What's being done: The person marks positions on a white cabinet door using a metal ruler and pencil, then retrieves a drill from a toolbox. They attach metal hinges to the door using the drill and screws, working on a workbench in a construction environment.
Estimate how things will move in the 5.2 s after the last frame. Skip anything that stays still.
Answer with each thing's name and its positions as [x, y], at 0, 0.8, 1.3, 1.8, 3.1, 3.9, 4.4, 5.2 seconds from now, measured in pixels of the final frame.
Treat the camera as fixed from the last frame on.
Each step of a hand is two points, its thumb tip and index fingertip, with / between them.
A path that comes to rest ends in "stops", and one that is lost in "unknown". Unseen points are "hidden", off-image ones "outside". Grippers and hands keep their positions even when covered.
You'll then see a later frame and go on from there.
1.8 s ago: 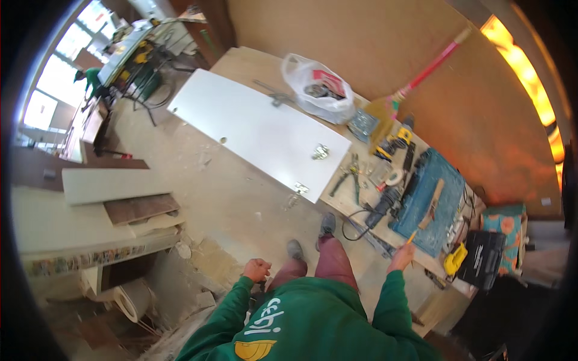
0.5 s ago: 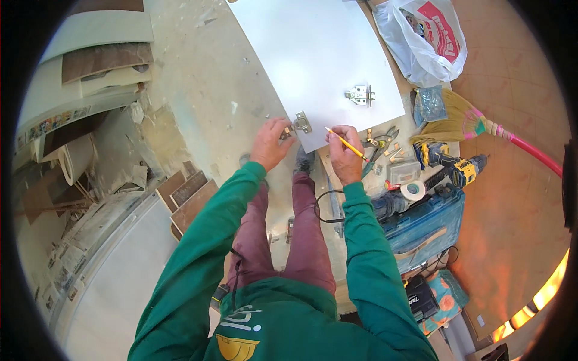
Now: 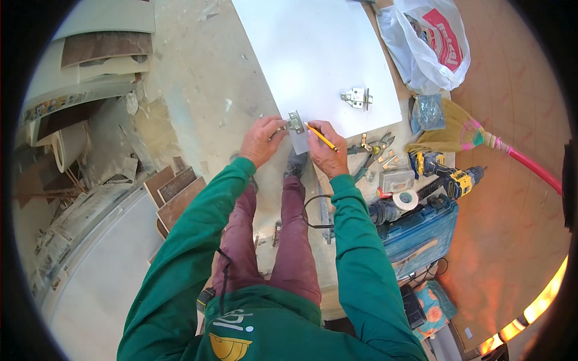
yellow pencil: [322, 137] [318, 134] [318, 137] [331, 137] [317, 148] [295, 179] [309, 215] [396, 120]
metal cabinet hinge: [292, 124] [292, 123] [291, 124] [292, 125] [335, 62] stops
metal combination square ruler: hidden hidden hidden hidden outside [263, 135] [260, 197] [252, 149]
left hand: [285, 133]/[285, 123] [284, 133]/[285, 123] [284, 132]/[286, 122] [283, 132]/[282, 122] [361, 12]/outside [262, 162]/[261, 153] [272, 198]/[286, 188] [278, 145]/[286, 138]
right hand: [311, 131]/[312, 125] [308, 128]/[308, 122] [308, 131]/[308, 125] [324, 131]/[328, 116] [317, 148]/[321, 131] [277, 165]/[276, 163] [300, 202]/[303, 190] [387, 110]/[398, 109]

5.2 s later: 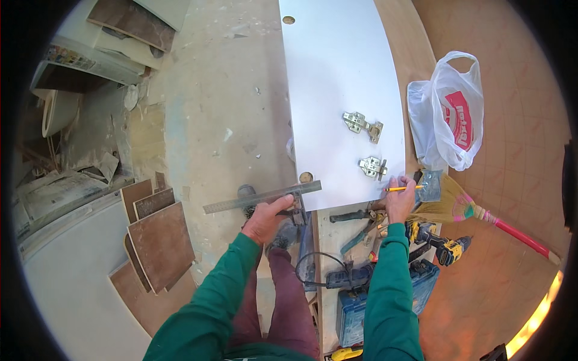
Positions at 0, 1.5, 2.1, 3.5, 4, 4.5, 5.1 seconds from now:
yellow pencil: [400, 189] [326, 229] [323, 184] [322, 190] stops
metal combination square ruler: [269, 197] [263, 223] [265, 191] [267, 185] stops
left hand: [289, 197]/[295, 189] [282, 233]/[286, 224] [291, 196]/[293, 191] [270, 172]/[286, 172] [274, 173]/[287, 172] [275, 173]/[288, 173] [283, 186]/[288, 182]
right hand: [394, 179]/[403, 179] [314, 216]/[315, 212] [308, 184]/[318, 183] [307, 186]/[317, 190] stops

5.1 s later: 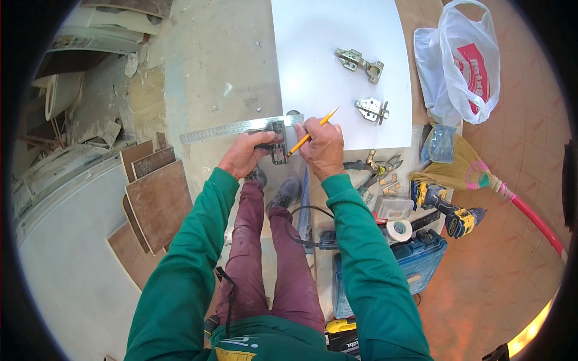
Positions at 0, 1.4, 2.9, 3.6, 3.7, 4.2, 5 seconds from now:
yellow pencil: [312, 132] [327, 140] [328, 129] [325, 155] [325, 155] [354, 182] [331, 62]
metal combination square ruler: [253, 127] [254, 127] [253, 123] [256, 140] [256, 140] [250, 144] outside
left hand: [270, 129]/[278, 126] [279, 130]/[283, 129] [279, 122]/[284, 128] [280, 140]/[286, 145] [280, 139]/[286, 145] [269, 143]/[278, 145] outside
right hand: [297, 128]/[308, 134] [310, 129]/[317, 119] [313, 117]/[312, 112] [312, 140]/[313, 134] [312, 141]/[312, 134] [340, 164]/[340, 154] [317, 44]/[317, 47]

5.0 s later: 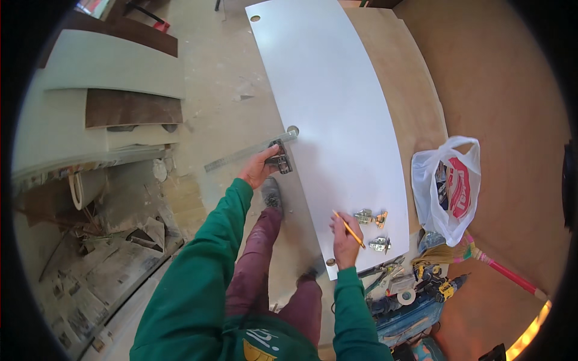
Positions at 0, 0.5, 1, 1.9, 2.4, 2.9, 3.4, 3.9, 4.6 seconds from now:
yellow pencil: [350, 230] [318, 141] [313, 139] [317, 159] [327, 157] [296, 59] [276, 24] [271, 19] [273, 32]
metal combination square ruler: [262, 149] [260, 132] [259, 131] [264, 151] [254, 141] [221, 25] [226, 14] [224, 13] [225, 23]
left hand: [274, 147]/[281, 149] [281, 140]/[287, 143] [281, 140]/[286, 142] [286, 158]/[290, 160] [275, 148]/[281, 152] [239, 38]/[246, 43] [246, 30]/[252, 36] [246, 28]/[252, 35] [249, 39]/[255, 45]
right hand: [339, 219]/[339, 213] [310, 136]/[310, 130] [306, 133]/[306, 125] [310, 152]/[310, 145] [319, 147]/[319, 139] [286, 53]/[286, 53] [269, 21]/[270, 21] [265, 16]/[265, 15] [268, 28]/[269, 27]

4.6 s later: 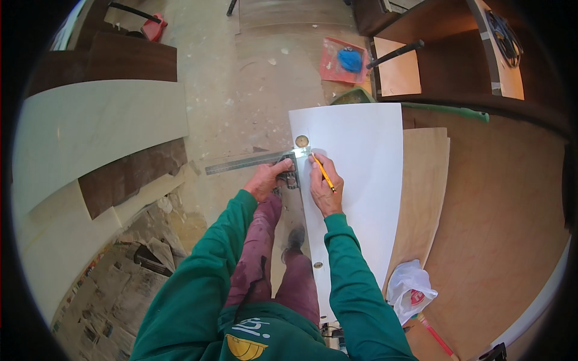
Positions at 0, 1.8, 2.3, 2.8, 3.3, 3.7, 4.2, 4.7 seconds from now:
yellow pencil: [323, 172] outside hidden hidden hidden hidden hidden hidden
metal combination square ruler: [267, 160] [411, 263] stops
left hand: [290, 160]/[293, 160] [288, 263]/[281, 257] [295, 273]/[291, 268] [307, 276]/[302, 270] [321, 325]/[315, 321] [288, 325]/[277, 322] [291, 330]/[291, 324] [349, 360]/[349, 355]
right hand: [318, 165]/[317, 155] outside unknown

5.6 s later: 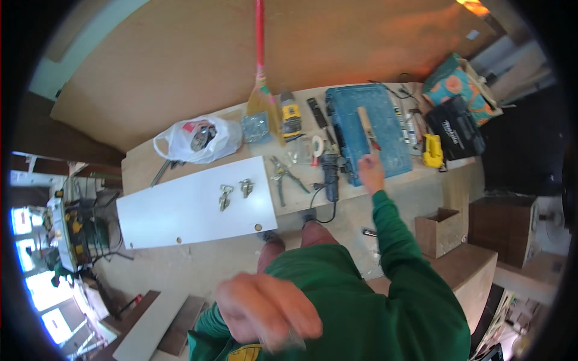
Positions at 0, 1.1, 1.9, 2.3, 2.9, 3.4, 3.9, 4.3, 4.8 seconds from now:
worn flat wooden strip: [368, 132] [290, 184] [266, 156] [249, 136] [253, 134] stops
left hand: [266, 330]/[277, 325] [260, 300]/[265, 283] [216, 322]/[217, 307] [201, 275]/[206, 265] [190, 332]/[204, 323] outside [417, 360]/[422, 350] [358, 324]/[363, 314] [222, 219]/[220, 220]
right hand: [359, 161]/[361, 159] [309, 203]/[310, 202] [283, 174]/[287, 171] [260, 147]/[262, 148] [320, 225]/[322, 226] [346, 244]/[348, 243] [368, 220]/[368, 220] [380, 205]/[382, 207] [369, 202]/[369, 203]

